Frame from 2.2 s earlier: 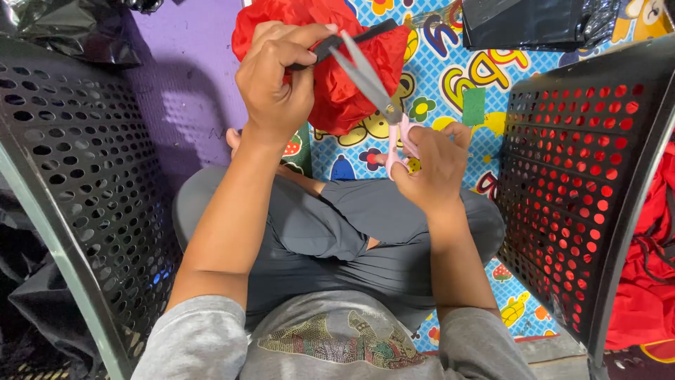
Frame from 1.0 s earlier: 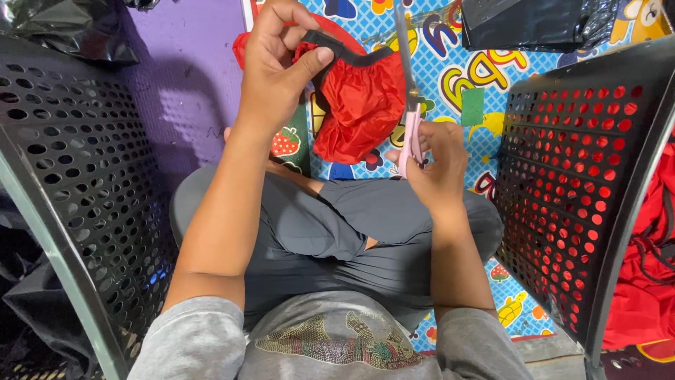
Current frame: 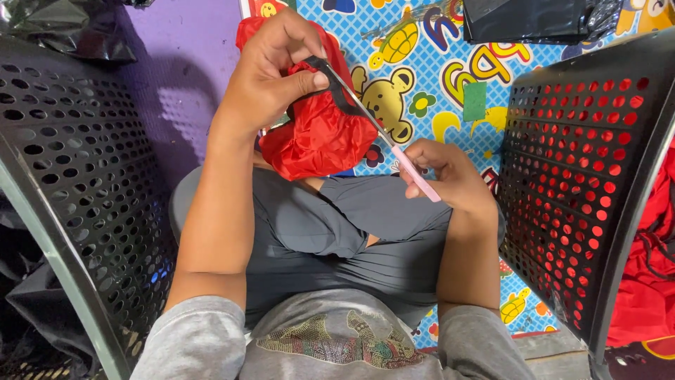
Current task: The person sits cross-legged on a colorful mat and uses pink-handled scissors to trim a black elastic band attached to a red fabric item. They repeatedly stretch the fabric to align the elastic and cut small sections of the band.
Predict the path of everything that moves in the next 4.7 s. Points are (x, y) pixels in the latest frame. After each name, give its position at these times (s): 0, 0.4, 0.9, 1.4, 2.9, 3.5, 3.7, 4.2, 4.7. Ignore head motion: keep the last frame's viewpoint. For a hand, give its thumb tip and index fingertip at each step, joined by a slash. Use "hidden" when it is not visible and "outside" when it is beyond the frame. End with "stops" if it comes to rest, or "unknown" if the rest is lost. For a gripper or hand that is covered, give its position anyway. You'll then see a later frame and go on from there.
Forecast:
pink-handled scissors: (386, 138) (386, 140) (386, 139) (428, 93) (431, 87) (415, 64) (419, 69) stops
red fabric item with black elastic: (316, 121) (315, 121) (314, 121) (332, 122) (355, 111) (367, 144) stops
left hand: (326, 85)/(313, 58) (324, 85)/(311, 59) (322, 90)/(310, 57) (336, 90)/(326, 64) (331, 68)/(333, 46) (367, 113)/(374, 104) (368, 109)/(375, 108) (361, 106)/(376, 114) (364, 109)/(383, 106)
right hand: (403, 198)/(405, 175) (408, 201)/(405, 175) (409, 192)/(405, 173) (409, 155)/(419, 129) (396, 140)/(422, 119) (384, 119)/(415, 97) (391, 120)/(407, 99) stops

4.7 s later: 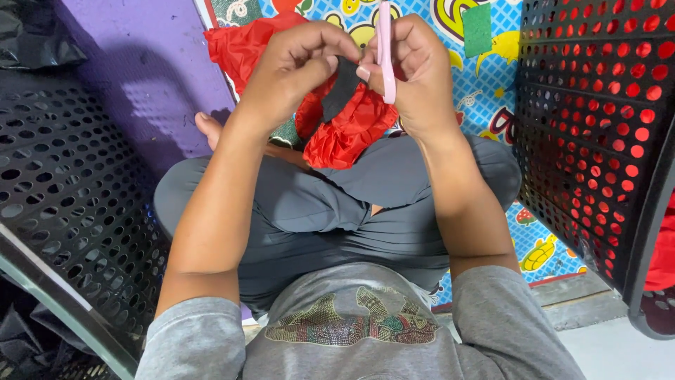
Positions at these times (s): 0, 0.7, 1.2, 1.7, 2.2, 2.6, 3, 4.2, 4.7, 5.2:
pink-handled scissors: (385, 8) (394, 8) outside (373, 41) (370, 43) (366, 48) (367, 48) (361, 43) (358, 48) (387, 27)
red fabric item with black elastic: (337, 109) (338, 107) (328, 87) (314, 77) stops
left hand: (331, 66)/(352, 58) (345, 80)/(348, 39) (311, 37)/(316, 22) (284, 20)/outside (279, 24)/(284, 1) (280, 27)/(284, 3) (279, 30)/(281, 10) (279, 31)/(277, 18) stops
right hand: (359, 76)/(378, 47) (367, 68)/(383, 42) (383, 78)/(416, 38) (404, 100)/(409, 65) (405, 92)/(407, 69) (404, 103)/(403, 74) (405, 95)/(405, 77) (399, 90)/(401, 73) (392, 101)/(398, 74) (395, 97)/(412, 67)

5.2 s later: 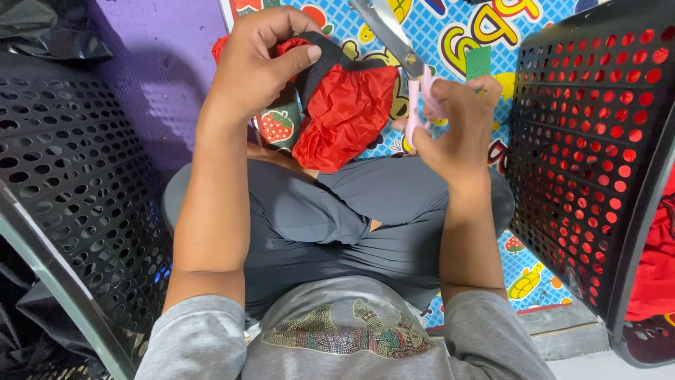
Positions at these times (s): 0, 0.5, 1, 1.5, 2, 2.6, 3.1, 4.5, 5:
pink-handled scissors: (410, 60) (419, 46) (468, 45) (488, 55) (482, 46) (414, 68) (445, 104) (502, 66) (486, 77)
red fabric item with black elastic: (337, 101) (357, 122) (384, 104) (389, 98) (375, 80) (353, 74) (366, 76) (382, 87) (388, 91)
left hand: (313, 54)/(316, 44) (360, 91)/(365, 81) (351, 79)/(357, 67) (332, 76)/(334, 67) (304, 46)/(311, 43) (329, 76)/(318, 89) (306, 72)/(294, 100) (282, 107)/(277, 61) (222, 30)/(186, 27)
right hand: (411, 122)/(430, 96) (371, 101)/(406, 62) (420, 75)/(449, 46) (443, 69)/(476, 38) (426, 79)/(463, 58) (360, 130)/(400, 93) (432, 95)/(457, 96) (470, 57)/(497, 44) (453, 72)/(476, 52)

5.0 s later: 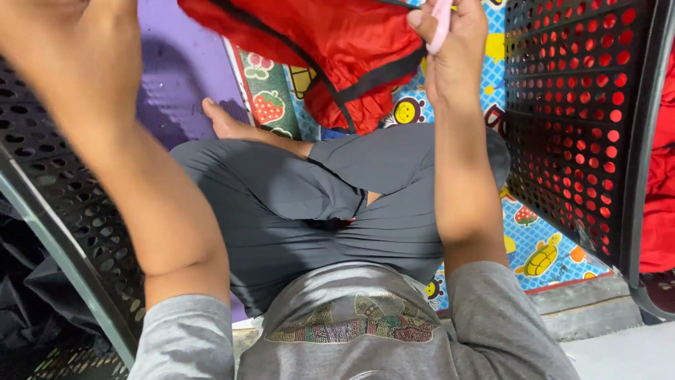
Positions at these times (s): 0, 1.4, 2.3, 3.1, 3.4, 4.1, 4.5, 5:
pink-handled scissors: (442, 16) (424, 13) outside stops
red fabric item with black elastic: (337, 44) hidden (277, 32) (272, 0) outside outside outside (284, 20)
right hand: (413, 20)/outside (416, 59)/(438, 37) (403, 8)/(396, 13) outside outside outside/(430, 44) outside outside

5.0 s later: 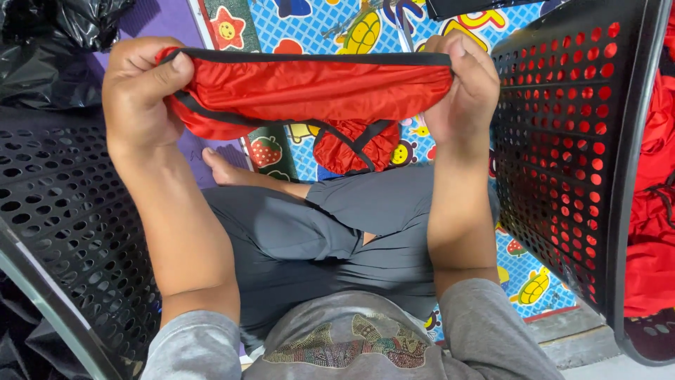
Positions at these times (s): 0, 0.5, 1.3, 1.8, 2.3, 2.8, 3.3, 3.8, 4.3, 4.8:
red fabric item with black elastic: (314, 95) (298, 87) (326, 120) (331, 110) (327, 110) (326, 111) (326, 106) (317, 81) (325, 83) (318, 109)
left hand: (182, 62)/(181, 74) (135, 44)/(128, 65) (295, 100)/(311, 90) (281, 66)/(287, 54) (289, 62)/(290, 52) (288, 60)/(288, 52) (292, 55)/(287, 43) (214, 30)/(194, 50) (238, 69)/(226, 52) (215, 46)/(224, 53)
right hand: (455, 48)/(448, 68) (452, 45)/(444, 64) (333, 98)/(345, 72) (374, 76)/(366, 56) (361, 107)/(355, 62) (371, 111)/(354, 56) (355, 74)/(361, 68) (415, 81)/(414, 96) (423, 73)/(430, 84) (436, 62)/(427, 77)

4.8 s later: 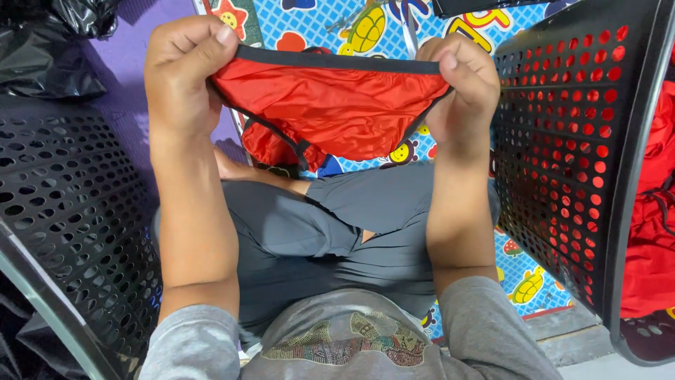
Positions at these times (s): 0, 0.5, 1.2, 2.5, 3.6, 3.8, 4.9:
red fabric item with black elastic: (327, 106) (326, 100) (331, 102) (313, 68) (309, 59) (308, 60) (331, 117)
left hand: (223, 37)/(232, 45) (215, 29)/(224, 49) (244, 80)/(269, 55) (286, 56)/(268, 75) (264, 49)/(242, 74) (270, 48)/(248, 76) (301, 76)/(308, 84)
right hand: (448, 61)/(439, 76) (458, 57)/(448, 69) (424, 53)/(419, 61) (414, 79)/(414, 84) (419, 70)/(420, 48) (385, 91)/(399, 56) (382, 94)/(398, 62)

